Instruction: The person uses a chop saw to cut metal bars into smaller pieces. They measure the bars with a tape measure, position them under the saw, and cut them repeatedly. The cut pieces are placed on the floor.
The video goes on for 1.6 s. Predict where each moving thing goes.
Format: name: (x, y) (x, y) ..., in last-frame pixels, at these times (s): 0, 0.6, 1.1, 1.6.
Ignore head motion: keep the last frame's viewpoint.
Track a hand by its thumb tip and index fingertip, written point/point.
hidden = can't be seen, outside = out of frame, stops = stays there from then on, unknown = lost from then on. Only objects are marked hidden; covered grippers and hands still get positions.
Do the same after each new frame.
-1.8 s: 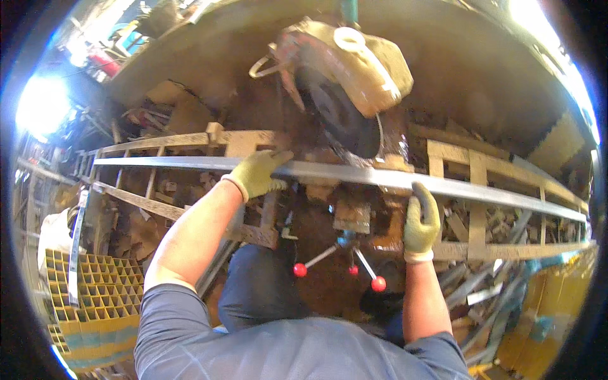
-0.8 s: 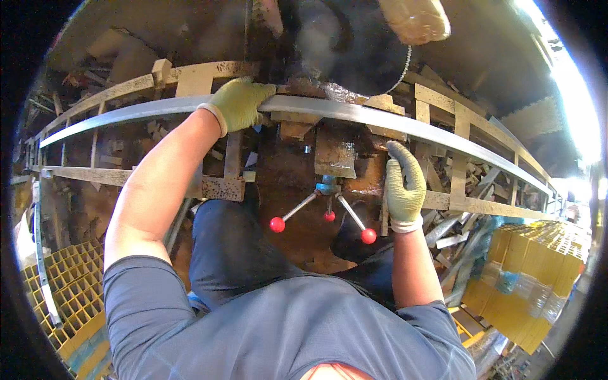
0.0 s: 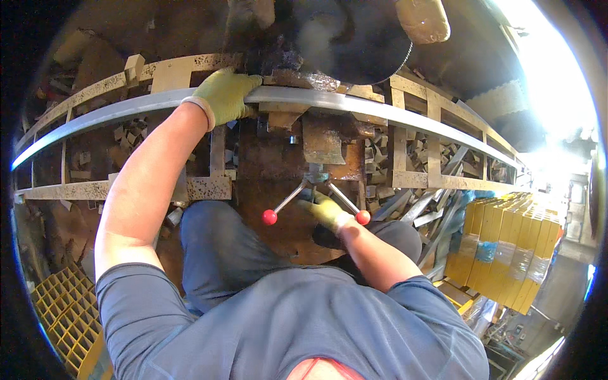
long square metal bar: (295, 96) (303, 97) (281, 94) (281, 94)
vise handle with three red knobs: (314, 186) (310, 184) (308, 179) (317, 172)
left hand: (248, 108)/(256, 83) (243, 108)/(250, 82) (292, 206)/(284, 206) (311, 197)/(298, 194)
right hand: (302, 202)/(303, 195) (334, 196)/(335, 196) (332, 194)/(332, 193) (337, 192)/(339, 183)

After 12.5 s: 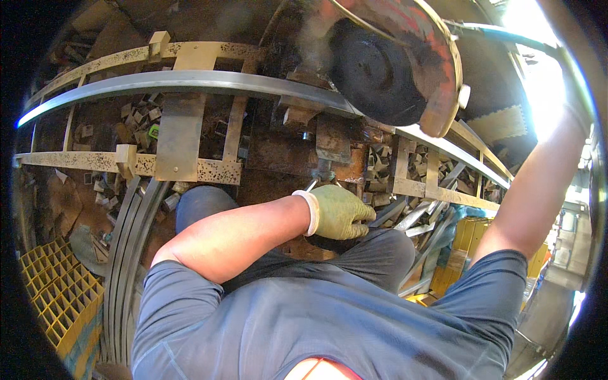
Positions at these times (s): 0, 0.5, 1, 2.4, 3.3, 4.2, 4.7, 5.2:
long square metal bar: (237, 83) (237, 83) (237, 83) (237, 83) (197, 69) (193, 100) (220, 79) (219, 105)
chop saw head with circular blade: hidden hidden (392, 39) (364, 21) stops
left hand: (364, 231)/(370, 221) (353, 229)/(364, 219) (344, 212)/(334, 203) (323, 236)/(311, 221) (209, 64)/(216, 70) (360, 207)/(353, 202) (131, 194)/(134, 190) (165, 138)/(158, 127)

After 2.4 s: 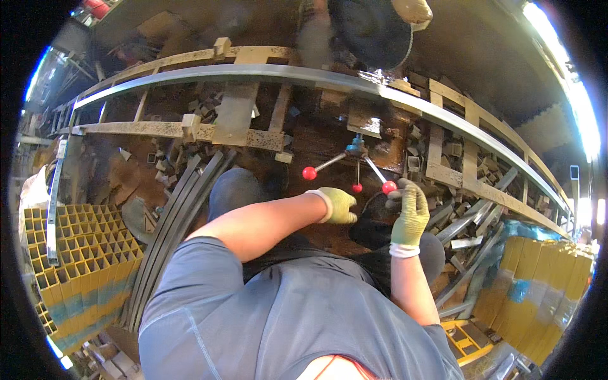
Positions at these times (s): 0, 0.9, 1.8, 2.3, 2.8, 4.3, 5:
long square metal bar: (247, 71) (250, 64) (240, 94) (271, 83) (274, 105) (297, 86) (297, 86)
green tape measure: hidden hidden hidden hidden (223, 126) (287, 157) (343, 234)
left hand: (357, 219)/(349, 206) (260, 61)/(266, 67) (377, 165)/(376, 168) (188, 163)/(191, 162) (226, 132)/(221, 122) (270, 167)/(272, 140) (333, 219)/(333, 210)
right hand: (408, 187)/(400, 182) (370, 170)/(373, 165) (438, 158)/(437, 133) (475, 169)/(476, 148) (478, 183)/(474, 162) (362, 208)/(384, 172) (324, 240)/(331, 210)

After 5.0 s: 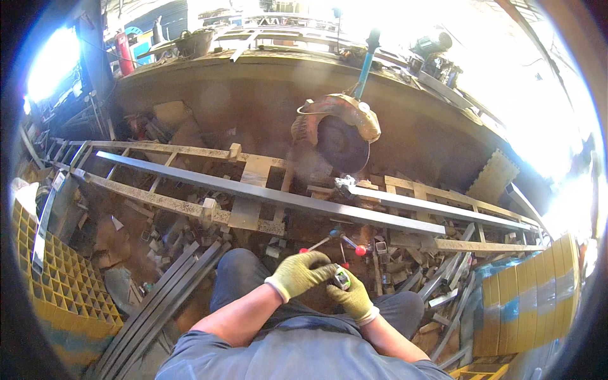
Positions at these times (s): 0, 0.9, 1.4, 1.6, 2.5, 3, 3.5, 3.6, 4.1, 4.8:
green tape measure: (340, 278) (345, 303) (347, 297) (345, 297) (346, 292) (334, 278) (351, 287) (345, 282) (337, 273) (324, 269)
left hand: (332, 269)/(330, 266) (201, 193)/(214, 190) (169, 187)/(186, 176) (169, 191)/(187, 177) (191, 189)/(206, 188) (290, 241)/(297, 239) (208, 199)/(210, 194) (229, 212)/(232, 208) (177, 188)/(180, 187) (171, 186)/(174, 187)
right hand: (326, 287)/(328, 268) (330, 305)/(329, 299) (332, 296)/(331, 295) (330, 296)/(330, 296) (348, 286)/(347, 285) (332, 275)/(331, 278) (354, 279)/(353, 281) (348, 276)/(347, 277) (337, 269)/(339, 270) (321, 265)/(324, 266)

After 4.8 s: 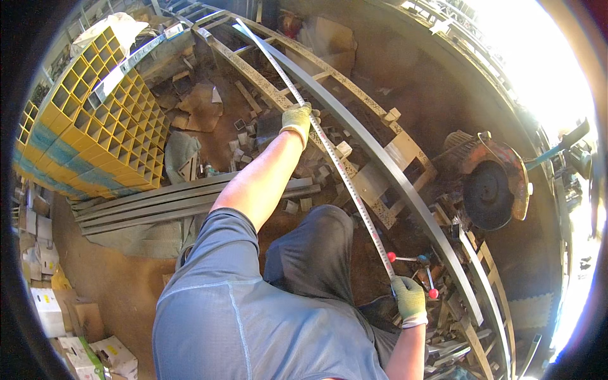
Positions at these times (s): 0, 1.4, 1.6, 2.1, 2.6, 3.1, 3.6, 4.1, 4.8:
green tape measure: (397, 287) (396, 280) (396, 279) (397, 281) (398, 281) (400, 282) (426, 289) (473, 316) (487, 330)
left hand: (309, 103)/(311, 105) (307, 101)/(309, 103) (307, 101)/(309, 103) (310, 106)/(312, 107) (308, 105)/(310, 107) (309, 107)/(312, 109) (301, 129)/(303, 128) (385, 185)/(395, 171) (463, 282)/(474, 280)
right hand: (395, 279)/(393, 280) (394, 273)/(393, 276) (393, 273)/(391, 275) (395, 276)/(394, 277) (396, 275)/(395, 276) (397, 275)/(396, 276) (422, 284)/(422, 285) (471, 312)/(469, 313) (476, 329)/(475, 329)

